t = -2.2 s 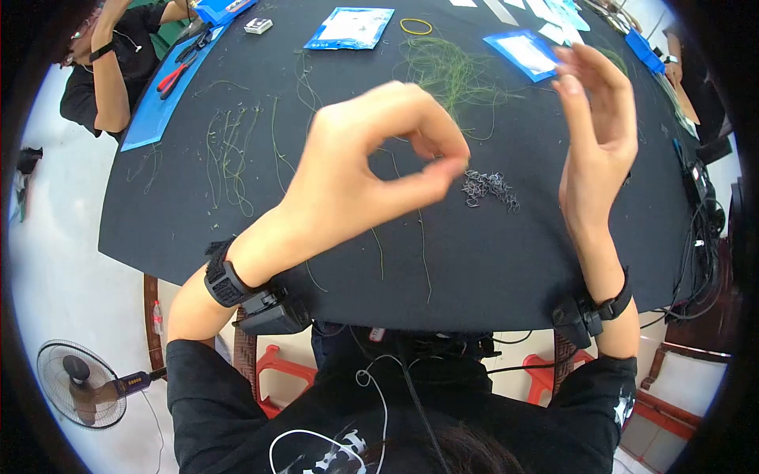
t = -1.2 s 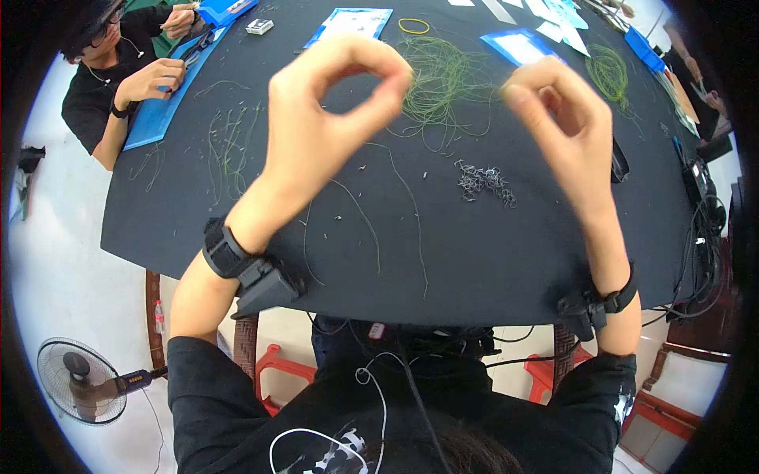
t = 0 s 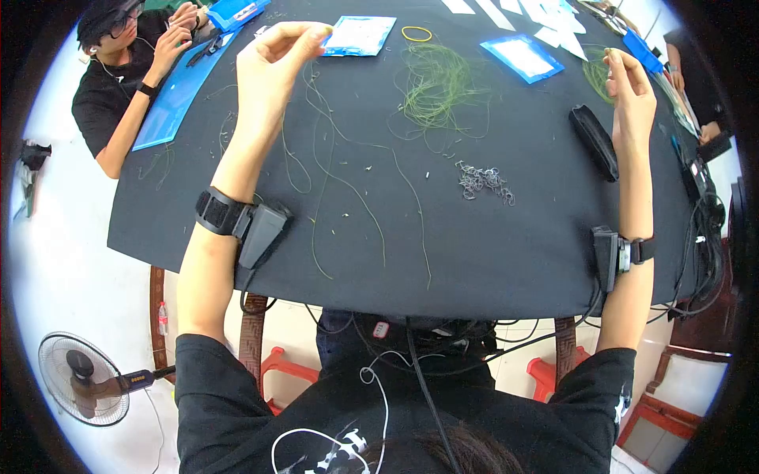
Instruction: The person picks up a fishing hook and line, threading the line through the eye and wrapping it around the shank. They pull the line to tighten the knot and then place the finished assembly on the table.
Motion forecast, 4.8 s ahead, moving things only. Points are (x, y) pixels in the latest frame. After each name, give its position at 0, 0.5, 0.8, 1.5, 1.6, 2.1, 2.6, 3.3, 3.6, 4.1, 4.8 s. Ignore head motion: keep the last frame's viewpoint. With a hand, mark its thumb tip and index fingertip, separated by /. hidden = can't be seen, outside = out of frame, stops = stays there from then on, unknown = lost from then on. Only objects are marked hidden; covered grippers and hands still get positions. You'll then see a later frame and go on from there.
green fishing line with tied hook: (468, 41) (476, 82) (462, 130) (476, 204) (479, 211) (477, 232) (469, 231) (468, 242) (468, 241) (468, 250) (469, 257)
left hand: (318, 34)/(323, 30) (394, 68)/(412, 62) (425, 104)/(426, 102) (427, 113)/(424, 114) (427, 116)/(424, 115) (433, 118)/(435, 106) (435, 145)/(440, 124) (430, 221)/(425, 216) (433, 215)/(434, 207) (431, 227)/(429, 216) (429, 228)/(426, 223)
right hand: (612, 56)/(606, 50) (539, 88)/(531, 91) (481, 146)/(480, 146) (449, 178)/(444, 176) (460, 145)/(450, 149) (465, 137)/(465, 133) (467, 142)/(470, 138) (504, 240)/(511, 231) (505, 238)/(512, 229) (495, 249)/(500, 236) (497, 253)/(503, 239)

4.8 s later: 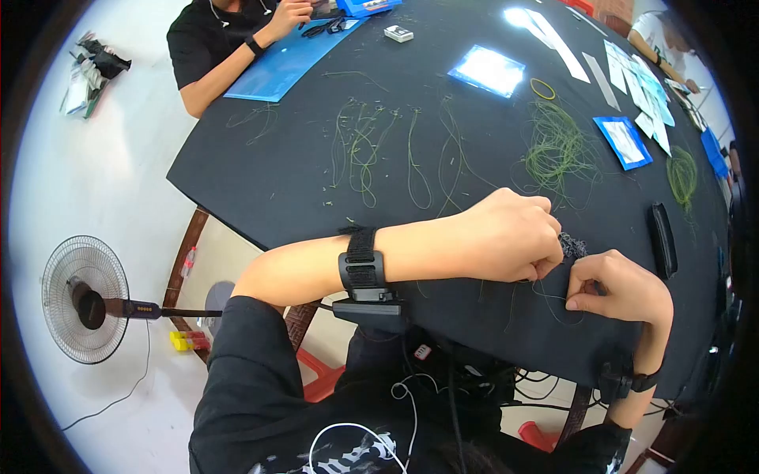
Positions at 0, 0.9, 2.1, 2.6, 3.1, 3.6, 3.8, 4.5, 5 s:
green fishing line with tied hook: (553, 306) (546, 295) (540, 286) (538, 289) (538, 288) (538, 290) (546, 283) (560, 268) (561, 270)
left hand: (531, 273)/(531, 268) (524, 262)/(528, 257) (513, 261)/(518, 254) (515, 266)/(520, 260) (509, 268)/(514, 260) (509, 255)/(517, 248) (526, 237)/(532, 228) (544, 215)/(545, 208) (552, 202)/(555, 192)
right hand: (571, 309)/(578, 298) (571, 302)/(573, 296) (563, 294)/(566, 292) (562, 295)/(566, 292) (563, 293)/(568, 291) (562, 287)/(565, 285) (565, 254)/(562, 247) (564, 217)/(551, 229) (566, 220)/(554, 230)

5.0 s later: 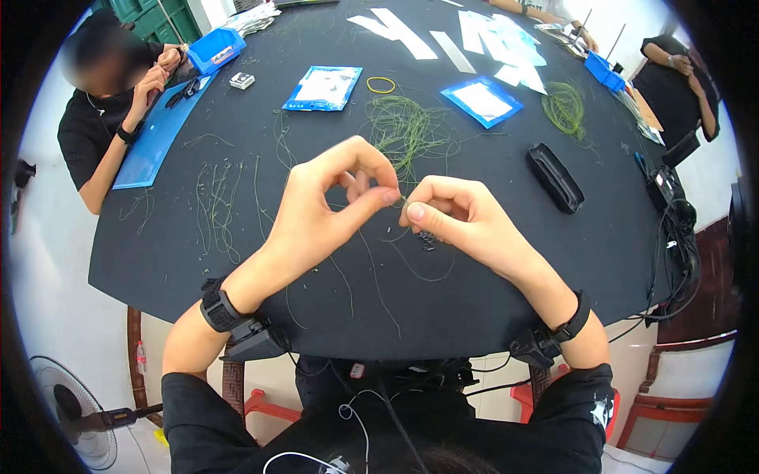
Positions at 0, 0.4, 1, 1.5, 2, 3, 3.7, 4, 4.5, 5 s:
green fishing line with tied hook: (415, 267) (289, 296) (177, 286) (178, 221) (180, 215) stops
green fishing line strand: hidden hidden hidden hidden hidden hidden (400, 174) (403, 174) (409, 178) (488, 150)
left hand: (391, 199)/(388, 187) (124, 225)/(95, 220) (164, 241)/(161, 241) (190, 166)/(189, 163) (161, 116)/(172, 106) (366, 179)/(383, 167) (386, 181)/(382, 173) (390, 177)/(385, 172) (393, 193)/(415, 158) (397, 195)/(418, 160)
right hand: (411, 210)/(408, 224) (413, 221)/(406, 222) (398, 231)/(395, 241) (399, 228)/(396, 238) (411, 199)/(401, 208) (436, 158)/(429, 163) (419, 183)/(417, 174) (416, 178)/(415, 170) (417, 179)/(411, 170) (599, 103)/(587, 88)

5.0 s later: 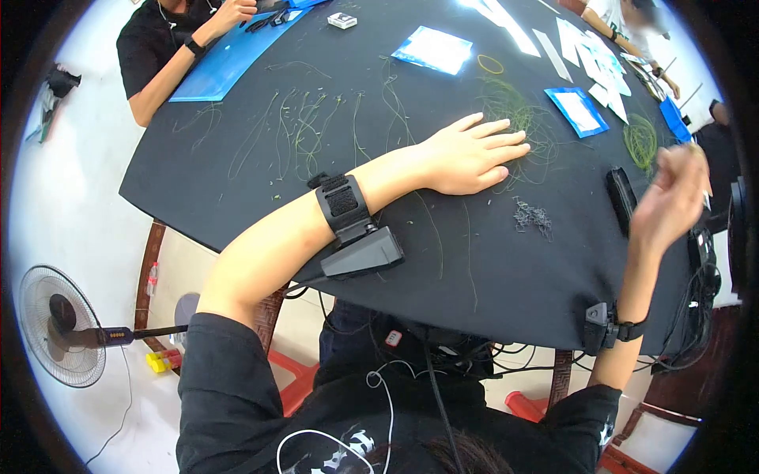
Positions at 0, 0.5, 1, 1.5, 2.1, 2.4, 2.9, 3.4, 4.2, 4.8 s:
green fishing line strand: (593, 160) (541, 177) (560, 193) (424, 217) (428, 215) (429, 216) (448, 218) (552, 153) (545, 171) (561, 178)
left hand: (501, 173)/(526, 147) (496, 132)/(523, 106) (546, 208)/(556, 188) (292, 117)/(307, 117) (270, 136)/(284, 129) (272, 114)/(290, 102) (525, 159)/(572, 147) (538, 130)/(546, 128) (525, 183)/(533, 106) (530, 202)/(552, 119)
right hand: (688, 156)/(681, 140) (564, 171)/(561, 181) (543, 185)/(535, 191) unknown

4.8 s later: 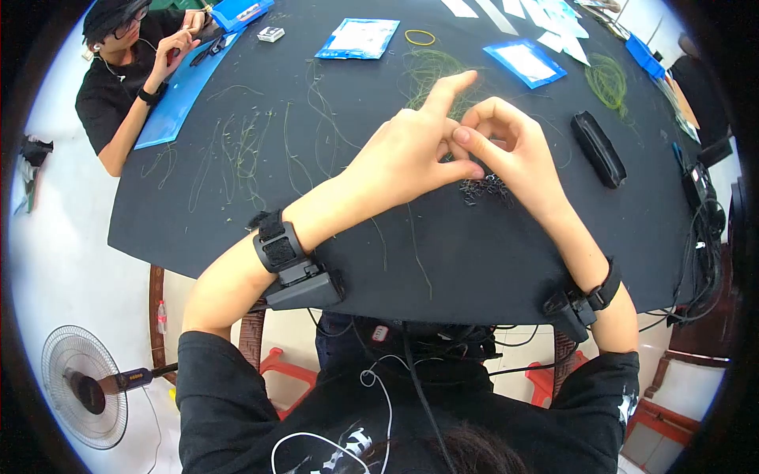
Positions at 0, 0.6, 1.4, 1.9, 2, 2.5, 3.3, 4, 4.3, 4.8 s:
green fishing line strand: (498, 136) (500, 137) (511, 134) (492, 130) (488, 132) (483, 137) (458, 126) (472, 127) (469, 130) (472, 147)
small metal fishing hook: hidden hidden (475, 190) (467, 165) (467, 153) (463, 168) (447, 106) (472, 119) (468, 115) (472, 130)
left hand: (469, 171)/(471, 74) (470, 162)/(470, 77) (429, 211)/(475, 200) (452, 166)/(456, 155) (454, 157)/(454, 148) (458, 161)/(465, 150) (443, 107)/(442, 104) (462, 122)/(465, 115) (461, 120)/(462, 115) (464, 131)/(462, 127)
right hand: (459, 133)/(463, 129) (461, 132)/(471, 128) (526, 82)/(516, 93) (503, 94)/(497, 98) (495, 98)/(489, 103) (488, 104)/(483, 108) (466, 125)/(460, 132) (477, 123)/(461, 135) (473, 123)/(466, 126) (476, 132)/(480, 118)

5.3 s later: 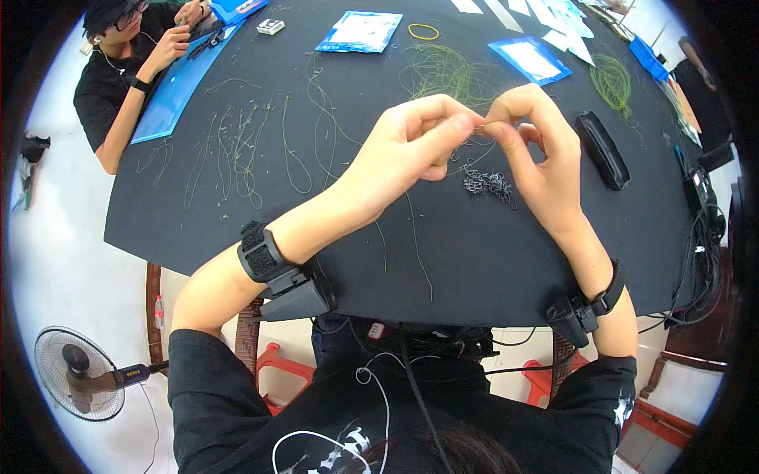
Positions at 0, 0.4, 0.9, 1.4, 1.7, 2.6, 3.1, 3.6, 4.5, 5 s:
green fishing line strand: (482, 145) (478, 141) (478, 140) (483, 140) (479, 138) (496, 143) (500, 109) (512, 105) (484, 129) (489, 128)
small metal fishing hook: (482, 126) (479, 120) (479, 125) (479, 126) (480, 127) (495, 142) (477, 133) (473, 138) stops
left hand: (470, 115)/(484, 129) (469, 122)/(470, 127) (471, 127)/(468, 130) (467, 124)/(466, 128) (471, 129)/(471, 131) (475, 144)/(477, 132) (462, 138)/(459, 131) (460, 142)/(453, 139) (448, 144)/(450, 143) (446, 142)/(449, 138)
right hand: (489, 126)/(499, 113) (495, 127)/(501, 121) (485, 132)/(497, 119) (488, 137)/(505, 119) (488, 133)/(498, 123) (451, 188)/(433, 164) (583, 79)/(559, 60) (599, 75)/(585, 55) (508, 119)/(507, 135) (516, 124)/(509, 134)

